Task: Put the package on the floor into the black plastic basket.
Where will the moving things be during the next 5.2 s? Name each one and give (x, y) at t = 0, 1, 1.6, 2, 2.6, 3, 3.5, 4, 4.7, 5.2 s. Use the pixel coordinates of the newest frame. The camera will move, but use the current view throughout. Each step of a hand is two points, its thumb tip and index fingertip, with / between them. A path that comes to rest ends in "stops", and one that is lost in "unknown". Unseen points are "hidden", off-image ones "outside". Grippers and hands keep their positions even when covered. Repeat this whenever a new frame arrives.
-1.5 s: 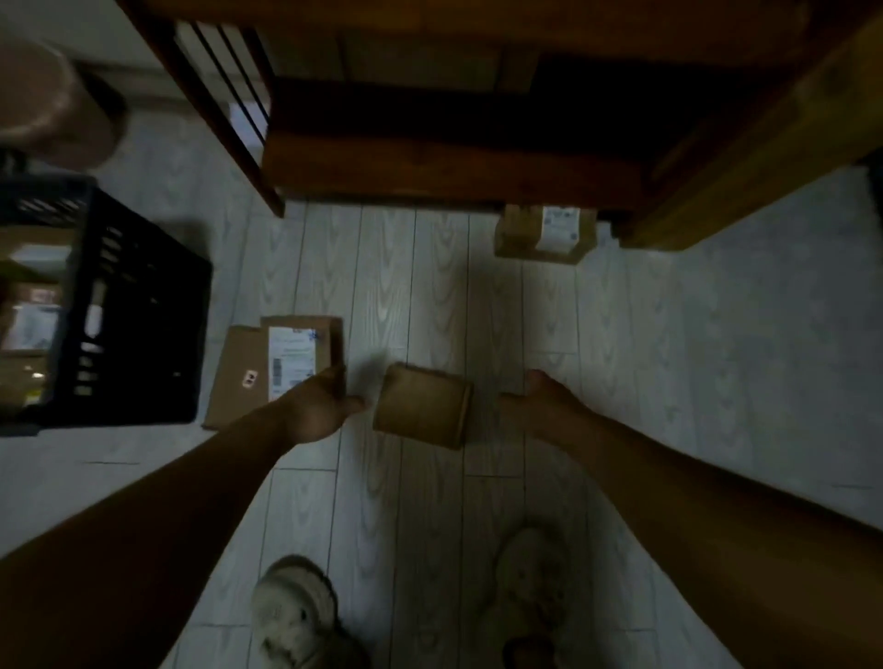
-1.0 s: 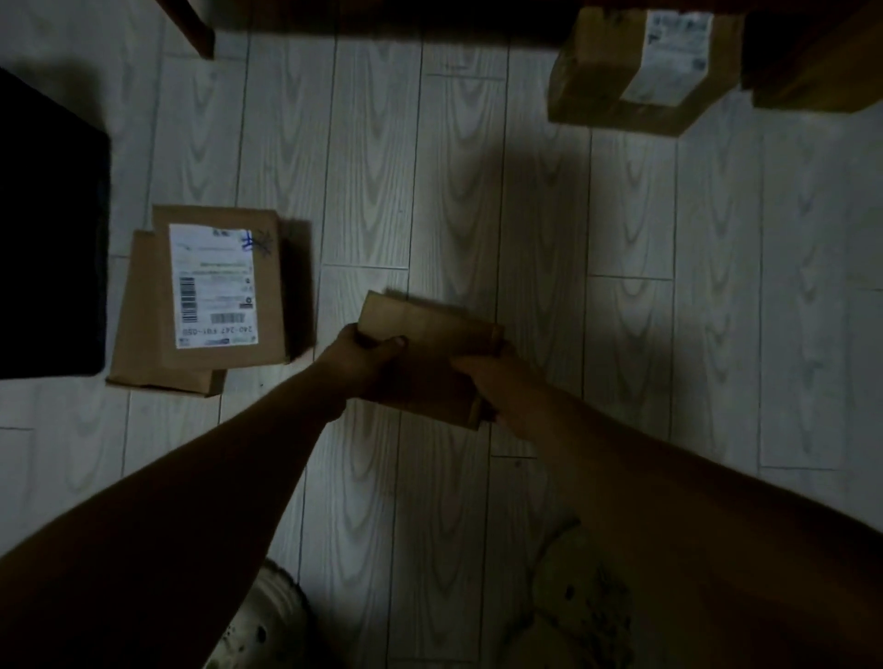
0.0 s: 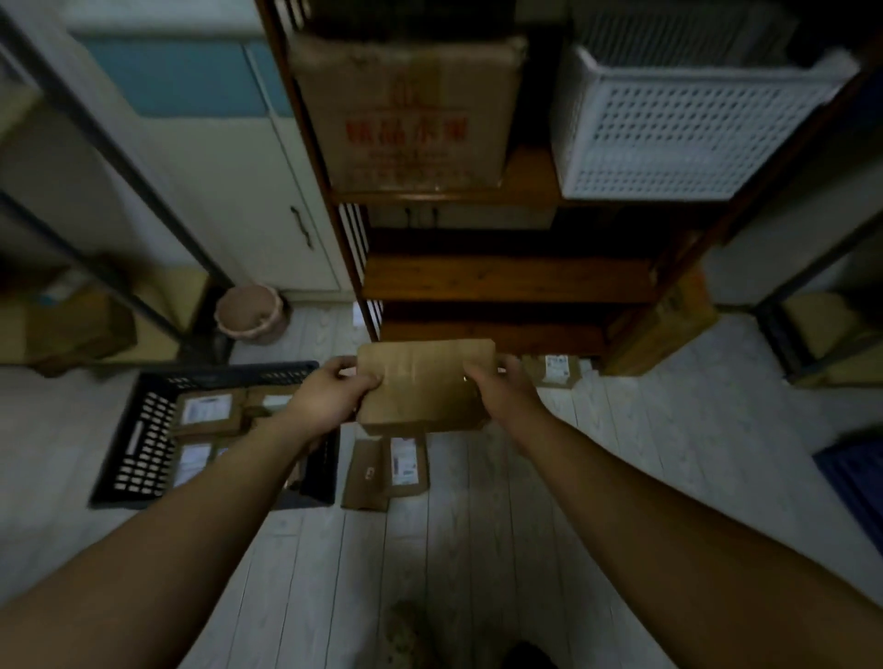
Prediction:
cardboard box with white and yellow label: (425, 385) outside outside outside (102, 388) (235, 432) (261, 431) (265, 425) (268, 420) (273, 419)
left hand: (381, 377)/(369, 370) outside outside outside (74, 415)/(89, 384) (217, 450)/(229, 430) (237, 454)/(250, 428) (242, 452)/(250, 418) (245, 447)/(254, 411) (124, 420)/(135, 381)
right hand: (466, 362)/(481, 356) outside/(32, 400) outside outside (119, 416)/(147, 377) (236, 448)/(255, 423) (255, 442)/(277, 417) (267, 446)/(269, 419) (267, 449)/(272, 415) (190, 413)/(228, 377)

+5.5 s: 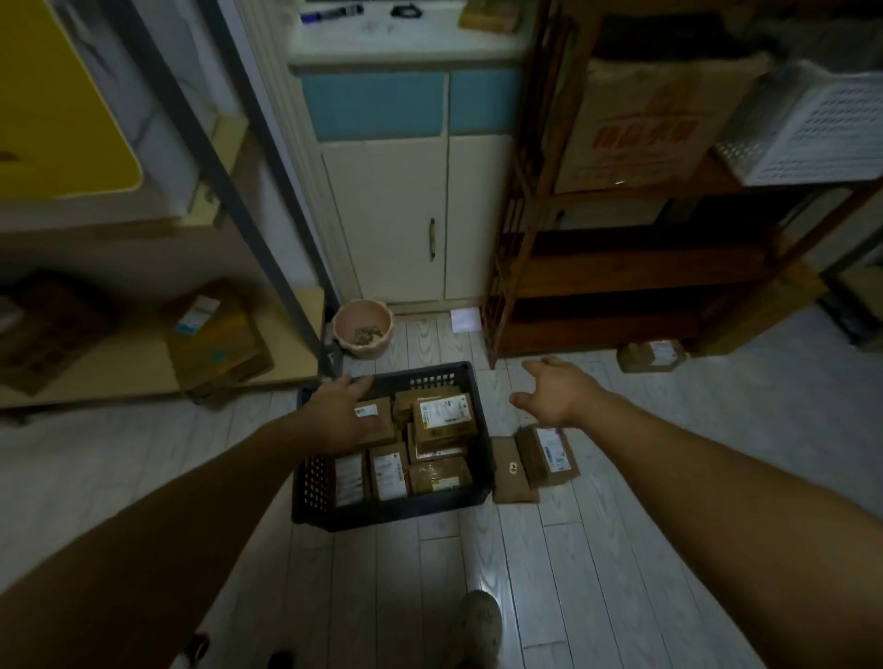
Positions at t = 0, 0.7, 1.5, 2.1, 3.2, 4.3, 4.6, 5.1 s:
narrow taped cardboard box with barcode label: (651, 356) (651, 356) (651, 356) (651, 356) (652, 355) (678, 362) (753, 323) outside
left hand: (396, 419)/(371, 375) (637, 452)/(599, 362) (807, 345)/(757, 302) (817, 266)/(797, 255) (657, 359)/(634, 349) (686, 356)/(673, 349) (767, 308)/(747, 300) outside
right hand: (508, 392)/(526, 352) (862, 495)/(882, 417) outside outside (678, 356)/(681, 343) (718, 346)/(716, 333) (824, 293)/(810, 282) outside

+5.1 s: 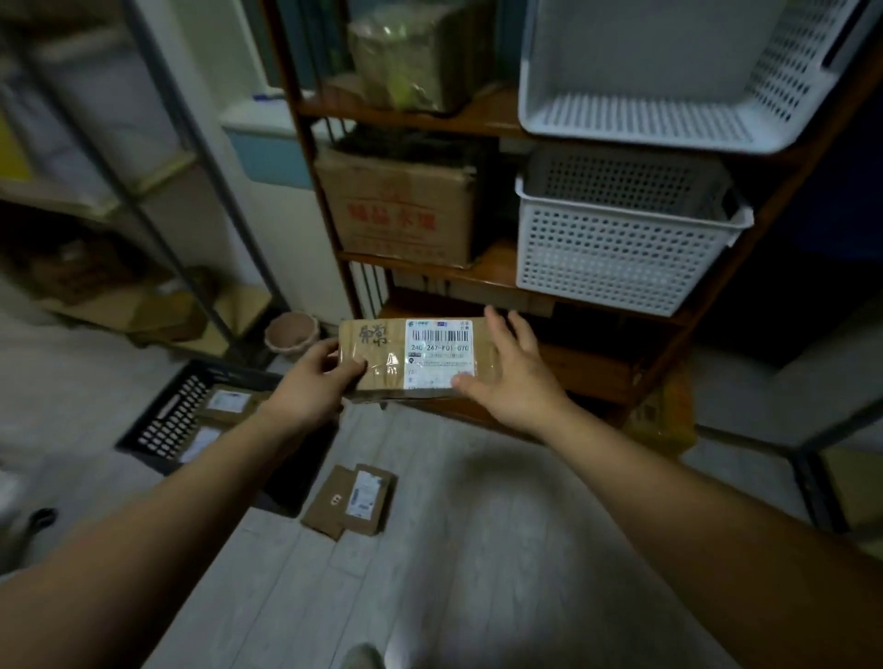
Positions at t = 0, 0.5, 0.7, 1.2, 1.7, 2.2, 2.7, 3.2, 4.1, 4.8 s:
narrow taped cardboard box with barcode label: (417, 356) (67, 348) outside (38, 294) (126, 277) (238, 368) (255, 387) stops
left hand: (359, 354)/(349, 340) (1, 370)/outside outside (5, 325)/outside (105, 297)/(122, 249) (226, 377)/(235, 345) (238, 396)/(254, 367) (239, 397)/(244, 362) (244, 443)/(268, 429) (242, 439)/(263, 423)
right hand: (452, 379)/(488, 302) (122, 399)/(162, 282) outside/(35, 289) (68, 323)/(85, 252) (137, 299)/(165, 254) (249, 386)/(264, 353) (269, 401)/(279, 371) stops

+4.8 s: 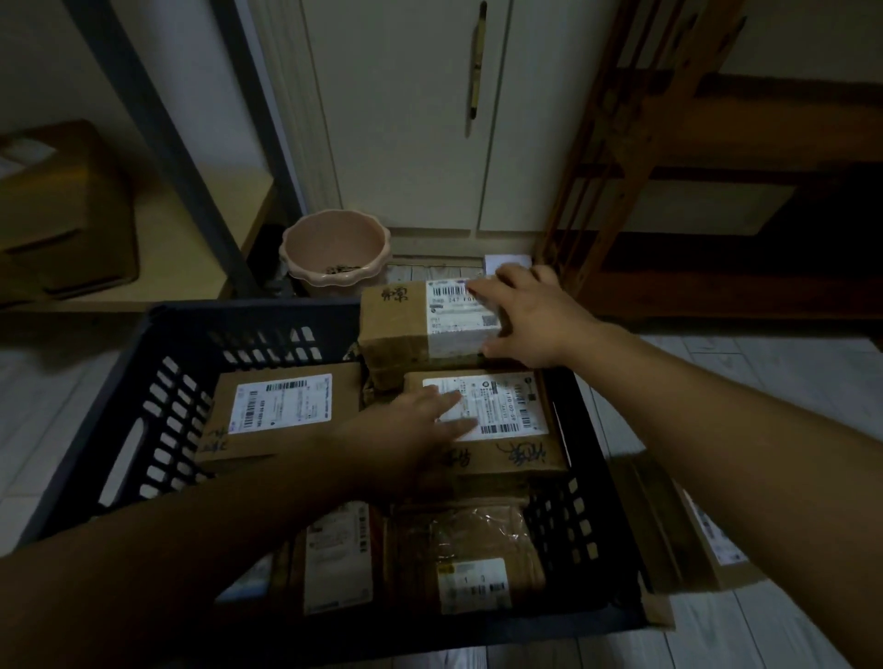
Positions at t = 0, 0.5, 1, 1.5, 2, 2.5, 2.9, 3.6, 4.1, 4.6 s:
narrow taped cardboard box with barcode label: (433, 323) (370, 318) (255, 404) (232, 509) (239, 494) (242, 498) (243, 524) (240, 509) stops
left hand: (447, 475)/(479, 414) (338, 362)/(312, 258) (208, 437)/(224, 319) (200, 559)/(220, 432) (212, 527)/(215, 442) (215, 545)/(222, 444) (218, 506)/(239, 483) (223, 537)/(241, 458) outside unknown
right hand: (479, 345)/(467, 268) (425, 353)/(411, 259) (306, 465)/(312, 347) (279, 557)/(275, 453) (298, 521)/(261, 451) (298, 531)/(270, 454) (278, 503)/(281, 464) (272, 569)/(272, 486) (220, 497)/(320, 370) unknown

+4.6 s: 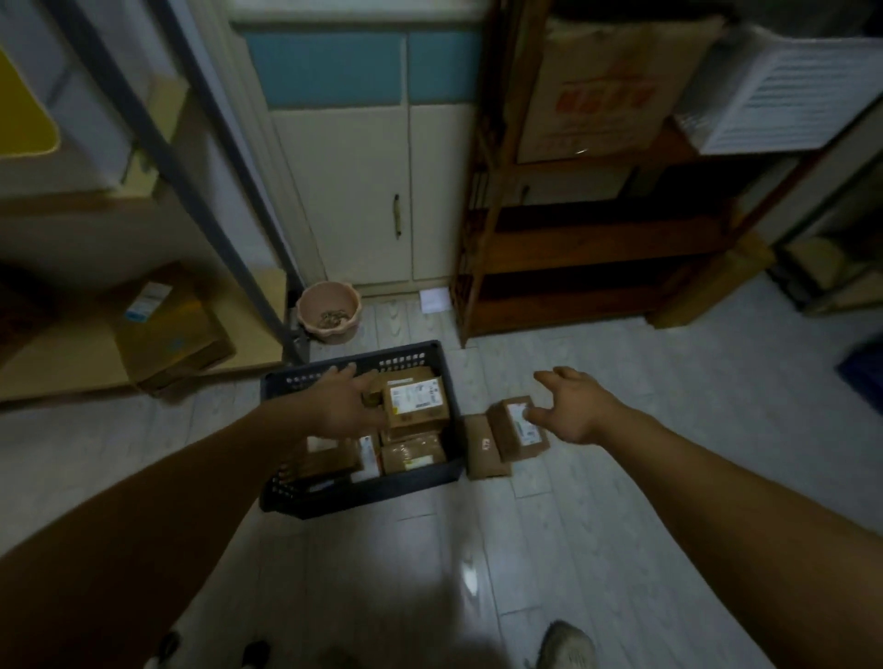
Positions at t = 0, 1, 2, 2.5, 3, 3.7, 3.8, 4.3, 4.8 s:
cardboard box with blue-marked white label: (519, 428) (519, 428) (537, 375) (567, 324) (580, 340) (331, 355) (326, 340) (269, 311) (298, 370)
left hand: (403, 416)/(379, 365) (550, 398)/(515, 390) (533, 383)/(517, 368) (553, 351)/(534, 321) (561, 364)/(531, 313) (268, 392)/(208, 304) (266, 378)/(214, 292) (235, 335)/(230, 299) (276, 391)/(270, 366)
right hand: (525, 406)/(539, 364) (582, 395)/(583, 378) (549, 387)/(549, 363) (588, 342)/(588, 300) (616, 316)/(627, 247) (397, 375)/(406, 328) (388, 364)/(397, 316) (306, 326)/(307, 293) (320, 388)/(328, 359)

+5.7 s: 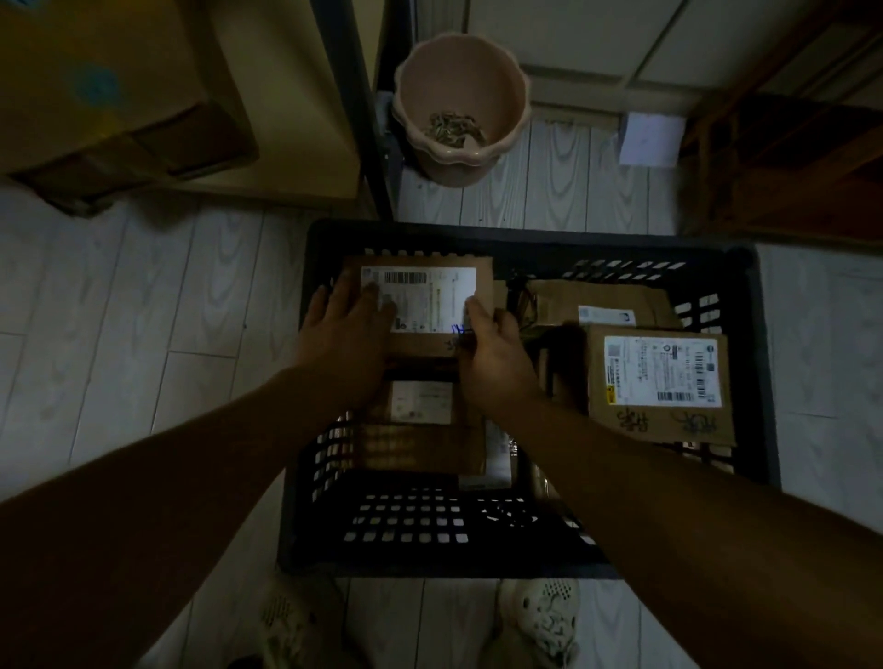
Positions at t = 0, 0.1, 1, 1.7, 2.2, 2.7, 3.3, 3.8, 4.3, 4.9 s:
flat cardboard box with small red-edged sticker: (719, 466) (719, 466) (719, 466) (719, 466) (719, 466) (719, 466) (719, 466) (730, 457) (701, 455) outside

